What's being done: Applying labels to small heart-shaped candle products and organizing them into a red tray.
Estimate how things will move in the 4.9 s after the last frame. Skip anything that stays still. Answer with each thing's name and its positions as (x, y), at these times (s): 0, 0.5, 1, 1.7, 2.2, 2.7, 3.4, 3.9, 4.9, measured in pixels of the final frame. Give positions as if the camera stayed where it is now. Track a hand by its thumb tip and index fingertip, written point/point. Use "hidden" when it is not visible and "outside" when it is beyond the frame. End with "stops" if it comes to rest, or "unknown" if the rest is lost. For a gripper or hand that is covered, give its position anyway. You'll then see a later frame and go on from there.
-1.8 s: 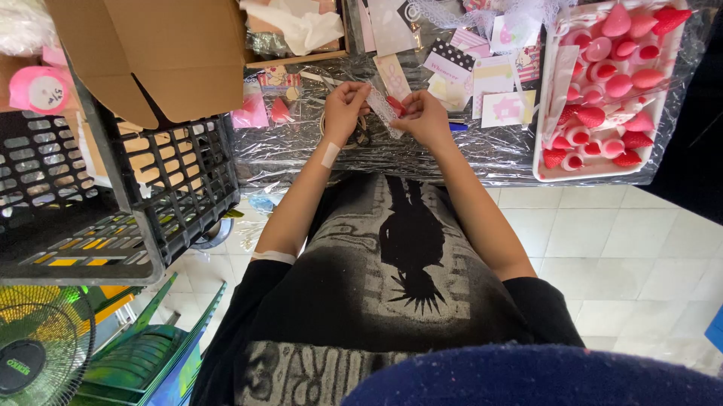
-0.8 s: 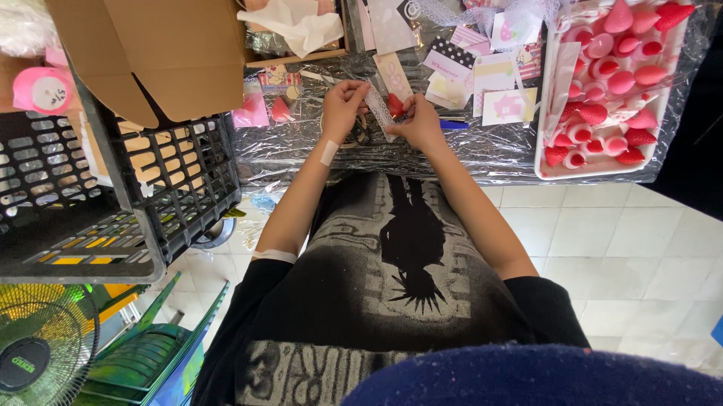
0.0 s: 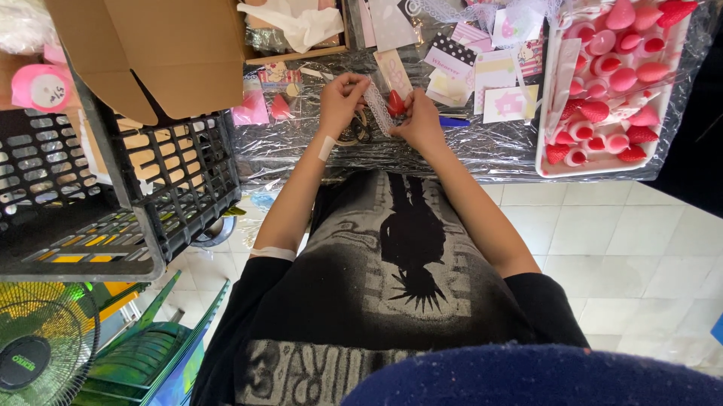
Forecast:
clear bag with red candle and lace strip: (386, 106) (385, 104) (385, 104) (389, 102) (388, 97) (386, 100) (389, 87) (391, 82) (367, 73)
left hand: (366, 81)/(367, 81) (366, 87)/(362, 78) (359, 93)/(355, 91) (358, 99)/(359, 97) (368, 105)/(352, 83) (372, 88)/(371, 80) (375, 67)/(376, 66) (374, 55)/(376, 57) (327, 58)/(335, 58)
right hand: (388, 132)/(408, 106) (409, 129)/(421, 113) (399, 123)/(417, 119) (407, 117)/(421, 114) (416, 93)/(428, 83) (387, 114)/(395, 88) (418, 62)/(412, 73) (419, 50)/(417, 65) (390, 103)/(386, 96)

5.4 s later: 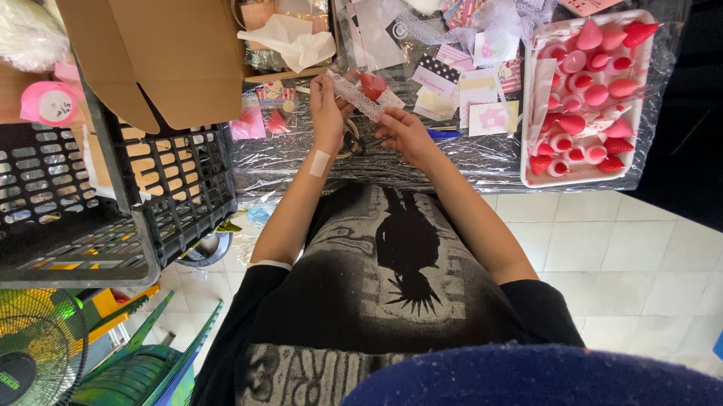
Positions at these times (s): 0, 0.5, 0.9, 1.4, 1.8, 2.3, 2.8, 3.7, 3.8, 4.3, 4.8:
clear bag with red candle and lace strip: (364, 91) (365, 92) (367, 93) (371, 96) (373, 99) (381, 116) (381, 123) stops
left hand: (325, 76)/(334, 75) (327, 78)/(335, 78) (332, 79)/(338, 79) (335, 77)/(342, 78) (340, 80)/(348, 82) (360, 94)/(364, 94) (366, 102)/(367, 101) (371, 105)/(365, 99) (372, 107)/(368, 100) (369, 111)/(368, 100) (370, 111)/(362, 108)
right hand: (384, 117)/(378, 113) (381, 118)/(382, 116) (383, 118)/(381, 115) (383, 124)/(377, 119) (379, 132)/(379, 119) (402, 106)/(399, 94) (398, 99)/(398, 99) (435, 91)/(438, 70) (421, 90)/(423, 72) (398, 104)/(399, 93) (395, 109)/(398, 101)

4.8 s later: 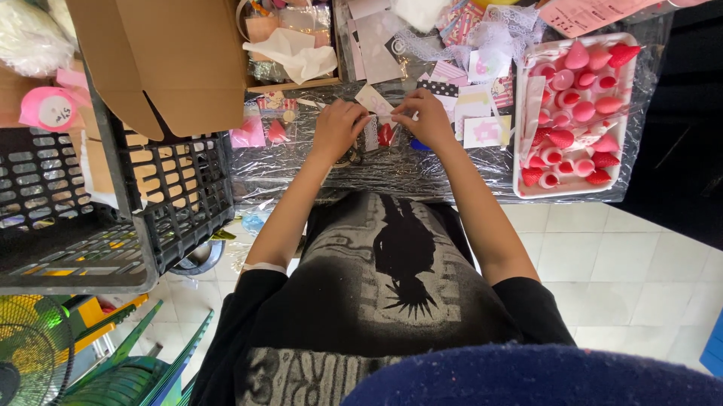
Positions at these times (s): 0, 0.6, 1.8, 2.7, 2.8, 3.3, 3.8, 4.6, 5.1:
clear bag with red candle and lace strip: (380, 132) (379, 132) (378, 131) (384, 133) (384, 133) (384, 133) (384, 133) (382, 125) (386, 116)
black polka-dot and pink label card: (439, 91) (439, 91) (430, 96) (386, 111) (386, 112) (387, 107) (390, 110) (390, 102) (391, 94)
left hand: (370, 120)/(363, 117) (371, 123)/(367, 118) (366, 112)/(364, 110) (366, 117)/(365, 111) (366, 117)/(366, 112) (374, 118)/(371, 106) (372, 126)/(364, 111) (366, 109)/(364, 107) (373, 104)/(368, 98)
right hand: (394, 118)/(397, 111) (396, 119)/(396, 112) (435, 101)/(437, 87) (390, 116)/(386, 103) (389, 117)/(387, 105) (391, 113)/(388, 101) (391, 115)/(386, 105) (401, 108)/(401, 98) (401, 98)/(402, 87)

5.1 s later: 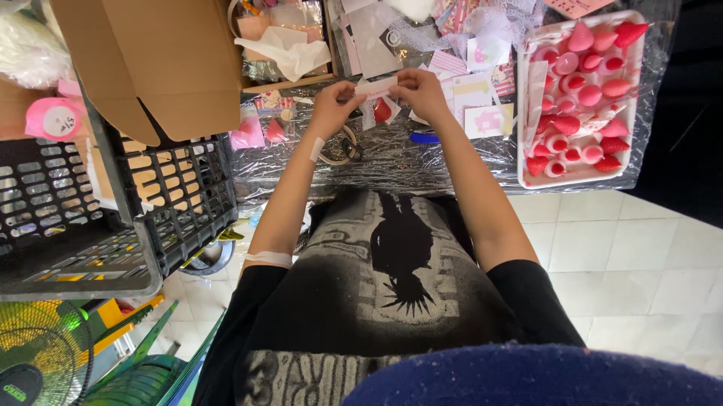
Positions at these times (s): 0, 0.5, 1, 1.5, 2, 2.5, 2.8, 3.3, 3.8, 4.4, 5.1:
clear bag with red candle and lace strip: (377, 109) (379, 107) (384, 109) (391, 113) (390, 113) (390, 113) (390, 114) (391, 115) (391, 115) (367, 100) (374, 107)
black polka-dot and pink label card: (376, 87) (378, 86) (378, 88) (380, 92) (382, 92) (381, 93) (381, 95) (382, 95) (383, 95) (386, 94) (391, 103)
left hand: (364, 97)/(359, 92) (364, 94)/(359, 92) (366, 100)/(361, 91) (373, 113)/(368, 102) (373, 114)/(371, 95) (371, 110)/(370, 97) (370, 111)/(370, 100) (372, 111)/(370, 101) (373, 108)/(371, 99) (379, 127)/(379, 113) (374, 109)/(372, 91)
right hand: (392, 89)/(393, 79) (398, 96)/(399, 83) (400, 85)/(400, 79) (399, 88)/(397, 77) (402, 96)/(400, 83) (400, 94)/(398, 81) (400, 96)/(399, 81) (403, 89)/(399, 76) (398, 90)/(397, 81) (386, 103)/(388, 102) (394, 103)/(393, 99)

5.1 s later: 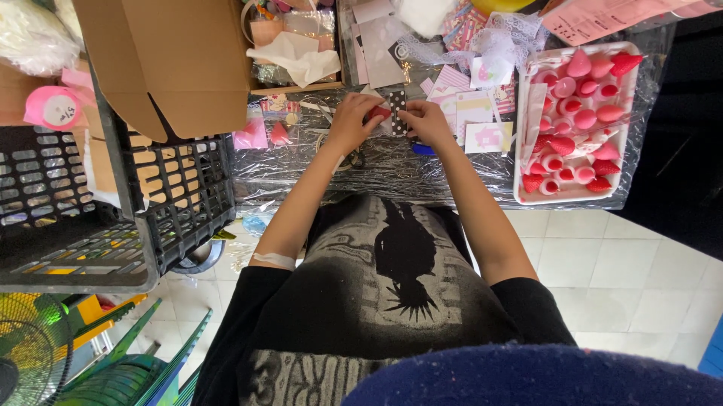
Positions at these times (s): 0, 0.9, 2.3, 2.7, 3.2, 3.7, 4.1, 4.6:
clear bag with red candle and lace strip: (381, 116) (380, 115) (377, 130) (377, 131) (380, 131) (379, 132) (380, 132) (387, 134)
black polka-dot and pink label card: (398, 113) (398, 111) (382, 109) (383, 109) (382, 112) (381, 111) (382, 111) (376, 96)
left hand: (381, 118)/(381, 100) (389, 134)/(393, 113) (366, 110)/(366, 100) (365, 110)/(367, 93) (366, 116)/(367, 105) (365, 115)/(365, 105) (366, 115)/(367, 104) (357, 103)/(357, 92)
right hand: (400, 113)/(399, 109) (398, 111)/(401, 111) (397, 112)/(397, 107) (397, 113)/(397, 107) (398, 114)/(397, 107) (397, 114)/(399, 109) (397, 113)/(400, 110) (447, 119)/(456, 90)

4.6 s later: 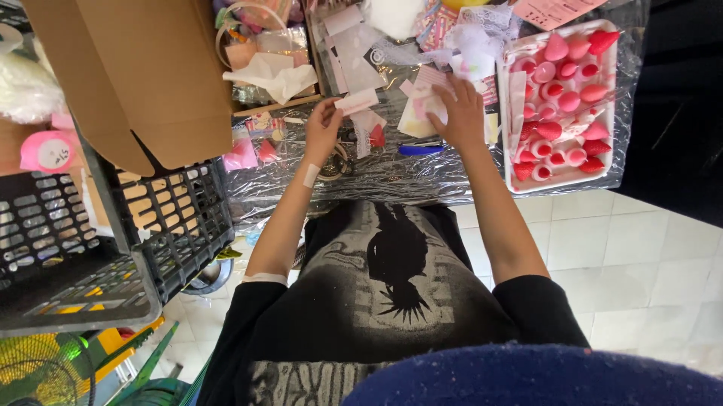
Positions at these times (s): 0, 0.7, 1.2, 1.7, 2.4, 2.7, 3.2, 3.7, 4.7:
black polka-dot and pink label card: (356, 101) (398, 89) (394, 84) (390, 78) stops
pink and cream label card: (427, 101) (436, 108) (422, 82) (366, 93) (378, 106) (382, 103) (405, 106) (401, 108) (372, 114)
left hand: (339, 110)/(339, 99) (380, 94)/(379, 82) (407, 99)/(393, 73) (346, 97)/(341, 93) (362, 123)/(346, 106) (363, 124)/(359, 114) (366, 123)/(360, 110) (363, 119)/(357, 114) (350, 127)/(348, 126)
right hand: (430, 115)/(435, 86) (437, 101)/(444, 88) (443, 78)/(445, 75) (418, 85)/(423, 77) (391, 114)/(388, 92) (396, 117)/(391, 87) (411, 122)/(411, 85) (406, 118)/(404, 91) (395, 121)/(390, 117)

